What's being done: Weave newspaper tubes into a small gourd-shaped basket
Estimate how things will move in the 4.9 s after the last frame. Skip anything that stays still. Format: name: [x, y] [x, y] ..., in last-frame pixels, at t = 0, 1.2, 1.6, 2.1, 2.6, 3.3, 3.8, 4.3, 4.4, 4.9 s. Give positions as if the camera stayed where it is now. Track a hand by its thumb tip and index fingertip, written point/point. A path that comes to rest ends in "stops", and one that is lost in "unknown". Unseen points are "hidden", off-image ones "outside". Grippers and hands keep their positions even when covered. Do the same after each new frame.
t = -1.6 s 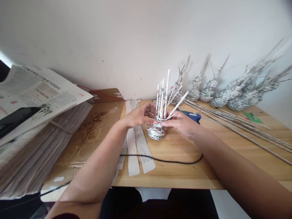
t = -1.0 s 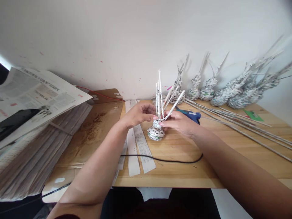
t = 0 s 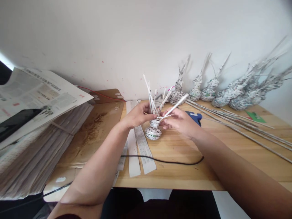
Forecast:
small woven newspaper basket with white spokes: [154, 130] [153, 131] [152, 131] [151, 132] [151, 133] [155, 133] [156, 134] [156, 134] [156, 133] [157, 122]
left hand: [160, 118]/[159, 112] [161, 117]/[161, 113] [166, 119]/[164, 115] [161, 119]/[159, 118] [162, 121]/[161, 118] [161, 118]/[162, 115] [163, 122]/[163, 116] [163, 115]/[157, 117] stops
right hand: [162, 121]/[163, 115] [162, 124]/[162, 123] [161, 125]/[162, 122] [160, 124]/[162, 122] [157, 124]/[161, 123] [160, 121]/[163, 123] [158, 124]/[162, 125] [157, 124]/[162, 125] [158, 123]/[161, 124] [159, 120]/[160, 120]

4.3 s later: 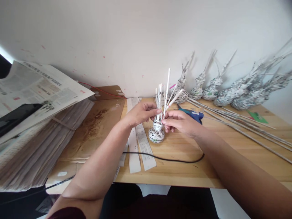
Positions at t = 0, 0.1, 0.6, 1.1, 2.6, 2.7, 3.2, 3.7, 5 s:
small woven newspaper basket with white spokes: [157, 132] [157, 131] [159, 120] [159, 119] [158, 115] [155, 111] [148, 97] [149, 97] [155, 107]
blue hot glue gun: [195, 115] [195, 115] [195, 115] [195, 115] [195, 115] [195, 116] [194, 117] [196, 105] [185, 99]
left hand: [165, 113]/[158, 115] [166, 111]/[160, 113] [165, 112]/[158, 113] [162, 111]/[161, 113] [156, 109]/[155, 110] [152, 105]/[150, 106] [141, 91]/[139, 93] [141, 92]/[140, 95] [150, 101]/[150, 99]
right hand: [159, 122]/[164, 123] [159, 121]/[163, 122] [161, 118]/[162, 118] [161, 116]/[161, 116] [166, 110]/[167, 111] [172, 106]/[180, 114] [183, 118]/[203, 127] [193, 113]/[196, 114] [176, 108]/[180, 112]

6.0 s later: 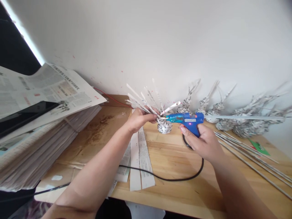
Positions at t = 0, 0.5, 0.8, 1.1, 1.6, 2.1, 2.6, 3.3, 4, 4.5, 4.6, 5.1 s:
small woven newspaper basket with white spokes: [164, 125] [164, 123] [163, 124] [163, 123] [163, 123] [162, 121] [161, 119] [157, 108] [159, 109] [157, 113] [157, 114] [161, 128]
blue hot glue gun: [190, 121] [192, 122] [190, 123] [189, 123] [190, 123] [195, 119] [192, 124] [172, 128] [132, 129] [109, 129] stops
left hand: [159, 117]/[160, 114] [159, 117]/[159, 114] [159, 117]/[159, 114] [158, 116]/[159, 113] [159, 116]/[159, 114] [157, 114]/[157, 112] [156, 113]/[155, 111] [149, 103]/[148, 100] [152, 101]/[155, 100] [152, 106]/[155, 104] [153, 108]/[155, 106] [161, 120]/[161, 120]
right hand: [181, 128]/[183, 133] [181, 129]/[185, 135] [181, 129]/[188, 138] [182, 130]/[190, 139] [182, 130]/[190, 139] [185, 124]/[189, 130] [185, 122]/[188, 131] [171, 128]/[174, 137] unknown

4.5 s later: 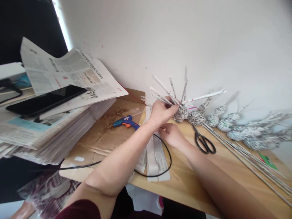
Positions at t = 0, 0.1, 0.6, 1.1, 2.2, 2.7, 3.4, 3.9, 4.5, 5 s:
small woven newspaper basket with white spokes: [181, 113] [180, 115] [180, 128] [178, 130] [177, 131] [178, 131] [177, 131] [176, 133] [175, 129] [175, 129]
left hand: [178, 106]/[180, 105] [177, 108]/[178, 107] [182, 121]/[180, 120] [187, 124]/[178, 124] [180, 123]/[174, 127] [185, 126]/[182, 129] [184, 125]/[181, 127] [186, 123]/[184, 120] [178, 121]/[178, 122] [183, 123]/[181, 120]
right hand: [156, 128]/[156, 130] [167, 131]/[167, 136] [186, 122]/[186, 122] [183, 124]/[183, 124] [182, 127]/[183, 126] [181, 128]/[185, 126] [181, 127]/[184, 127] [182, 128]/[185, 127] [181, 126]/[181, 124] [181, 127]/[181, 125]

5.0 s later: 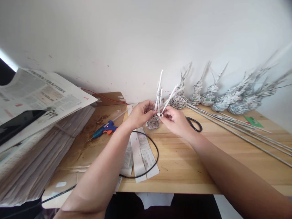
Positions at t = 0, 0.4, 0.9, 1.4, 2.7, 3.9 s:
left hand: [158, 113]/[157, 110] [154, 114]/[152, 112] [155, 113]/[154, 112] [157, 106]/[154, 113] [153, 114]/[154, 113] [153, 116]/[154, 115]

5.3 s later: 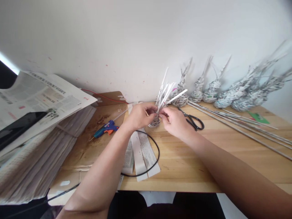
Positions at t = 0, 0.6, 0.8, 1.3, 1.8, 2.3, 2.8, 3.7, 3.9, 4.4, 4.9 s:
left hand: [156, 115]/[158, 113] [155, 109]/[148, 114] [155, 110]/[149, 113] [156, 110]/[152, 114] [156, 112]/[152, 114] [156, 114]/[151, 115] [155, 114]/[150, 115] [157, 111]/[156, 112] [152, 107]/[152, 107] [157, 118]/[153, 109] [156, 115]/[155, 111]
right hand: [161, 115]/[159, 117] [162, 112]/[158, 111] [157, 114]/[159, 111] [156, 117]/[157, 115] [159, 114]/[159, 115] [159, 113]/[159, 114] [158, 112]/[160, 112] [159, 113]/[160, 115] [159, 113]/[160, 114] [157, 115]/[160, 115] [157, 114]/[161, 114]

